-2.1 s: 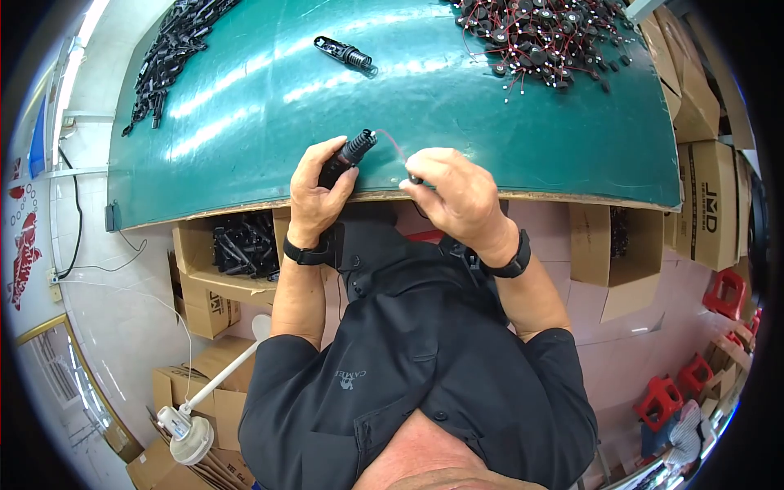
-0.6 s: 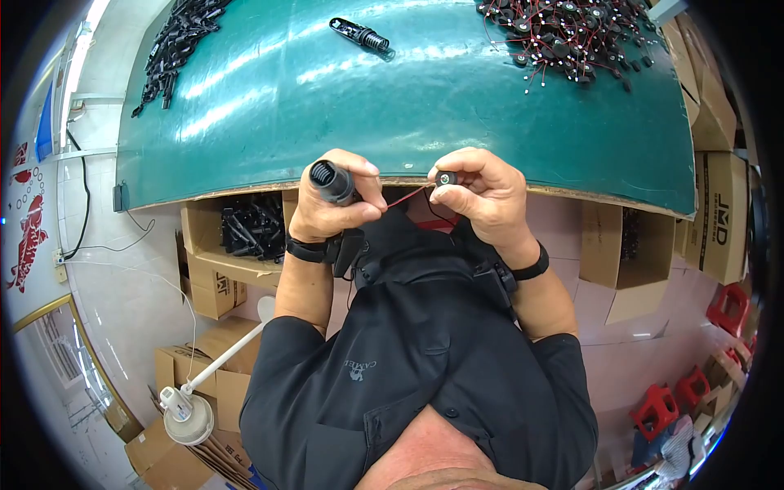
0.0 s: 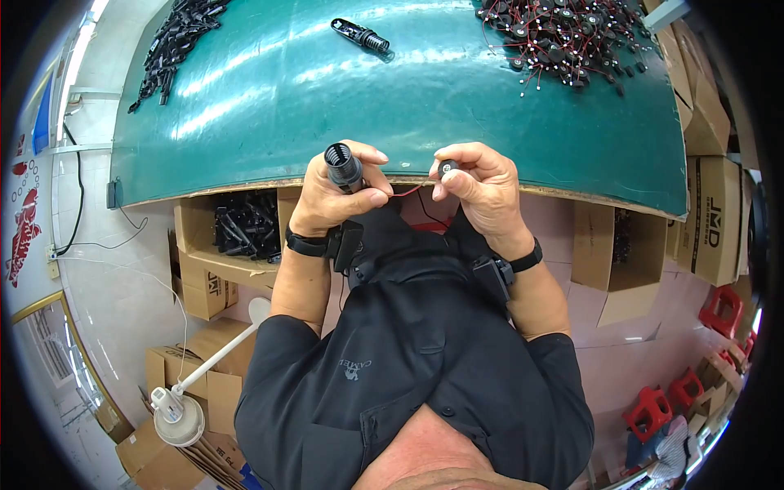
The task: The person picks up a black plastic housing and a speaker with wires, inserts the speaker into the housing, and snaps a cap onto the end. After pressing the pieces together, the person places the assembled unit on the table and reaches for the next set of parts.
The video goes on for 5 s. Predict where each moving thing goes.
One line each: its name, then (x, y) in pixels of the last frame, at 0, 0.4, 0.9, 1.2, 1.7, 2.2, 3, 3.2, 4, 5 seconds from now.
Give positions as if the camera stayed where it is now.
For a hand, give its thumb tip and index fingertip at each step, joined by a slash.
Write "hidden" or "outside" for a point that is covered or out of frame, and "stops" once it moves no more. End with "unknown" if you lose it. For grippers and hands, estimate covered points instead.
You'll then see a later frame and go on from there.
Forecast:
black plastic housing: (344, 169) (361, 169) (368, 178) (368, 185) (379, 184) (391, 177) (395, 178) (396, 177) (398, 176) (317, 118)
round black speaker with red wires: (448, 169) (465, 163) (462, 199) (438, 205) (433, 196) (431, 179) (428, 177) (429, 174) (432, 174) hidden
left hand: (383, 201)/(378, 156) (389, 188)/(385, 145) (391, 186)/(392, 152) (394, 190)/(397, 157) (397, 187)/(406, 158) (401, 195)/(396, 160) (398, 203)/(405, 157) (399, 201)/(403, 156) (399, 199)/(411, 157) (309, 135)/(310, 100)
right hand: (448, 179)/(437, 156) (456, 177)/(456, 147) (438, 211)/(457, 176) (418, 220)/(434, 188) (417, 209)/(430, 179) (422, 191)/(435, 168) (419, 189)/(427, 167) (422, 186)/(427, 167) (433, 179)/(431, 170) (437, 165)/(437, 148)

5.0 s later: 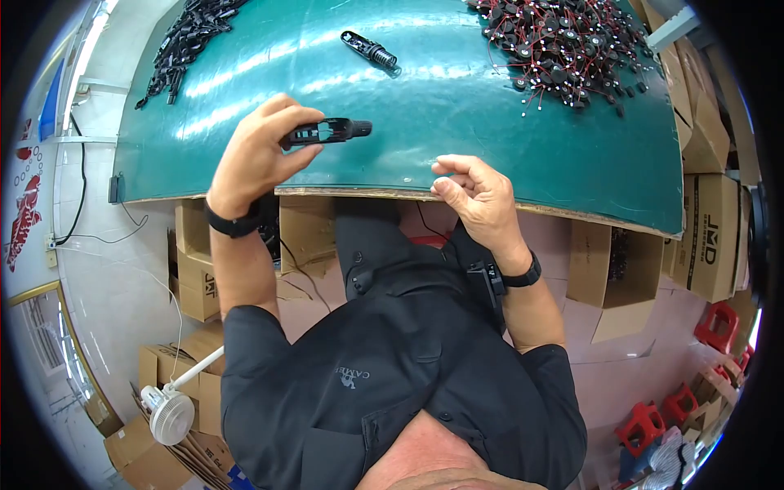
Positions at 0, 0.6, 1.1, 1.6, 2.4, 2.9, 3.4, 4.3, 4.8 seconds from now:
black plastic housing: (325, 131) (351, 123) (229, 211) hidden hidden hidden hidden hidden hidden
black plastic housing: (370, 50) (370, 50) (370, 50) (368, 50) (362, 107) (363, 112) (363, 117) (372, 118) (364, 125)
round black speaker with red wires: hidden hidden hidden hidden hidden hidden (558, 82) (477, 120) (473, 117)
left hand: (316, 147)/(319, 113) (343, 135)/(354, 110) (230, 224)/(223, 206) (348, 69)/(361, 39) (356, 122)/(362, 95) (356, 125)/(360, 97) (355, 132)/(358, 104) (378, 131)/(382, 96) (359, 138)/(359, 108)
right hand: (438, 182)/(439, 165) (431, 182)/(432, 168) (434, 190)/(434, 177) (515, 92)/(521, 81) (490, 117)/(498, 105) (493, 112)/(502, 105) (554, 88)/(552, 77) (546, 114)/(548, 99) (466, 125)/(469, 105)

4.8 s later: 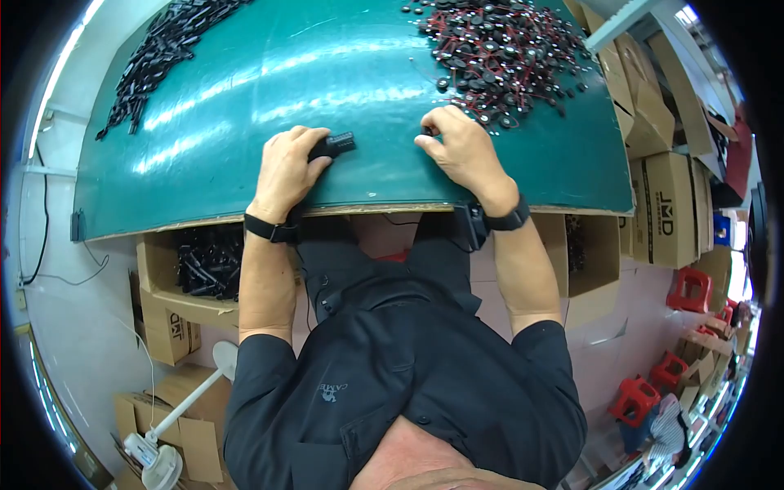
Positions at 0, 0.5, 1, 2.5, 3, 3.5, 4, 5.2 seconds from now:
black plastic housing: (326, 147) (339, 171) (341, 182) (353, 190) (353, 198) (352, 198) (357, 201) (358, 201)
round black speaker with red wires: (429, 131) (422, 167) (384, 231) (391, 189) (389, 193) (388, 193) (392, 196) (394, 197)
left hand: (324, 159)/(324, 130) (344, 189)/(343, 158) (344, 201)/(340, 168) (351, 208)/(350, 176) (350, 214)/(352, 182) stops
right hand: (422, 139)/(424, 121) (414, 180)/(417, 149) (374, 247)/(376, 224) (389, 198)/(386, 178) (385, 202)/(387, 187) (386, 201)/(387, 187) (389, 198)/(389, 188) (393, 208)/(396, 195)

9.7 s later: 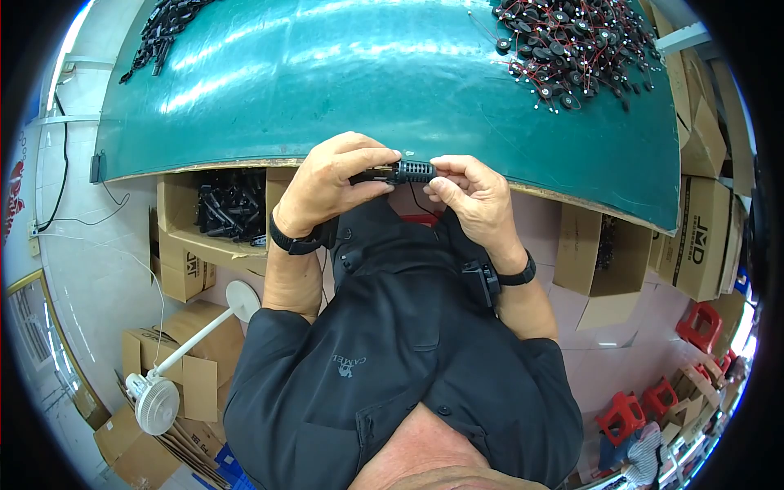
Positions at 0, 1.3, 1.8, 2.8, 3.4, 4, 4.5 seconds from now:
black plastic housing: (393, 173) (393, 176) (391, 179) (344, 109) (331, 110) (386, 168) (380, 173)
right hand: (434, 181)/(432, 163) (437, 188)/(433, 167) (434, 188)/(430, 170) (428, 167)/(429, 145) (427, 165)/(430, 144) (413, 183)/(414, 155) (408, 188)/(408, 160)

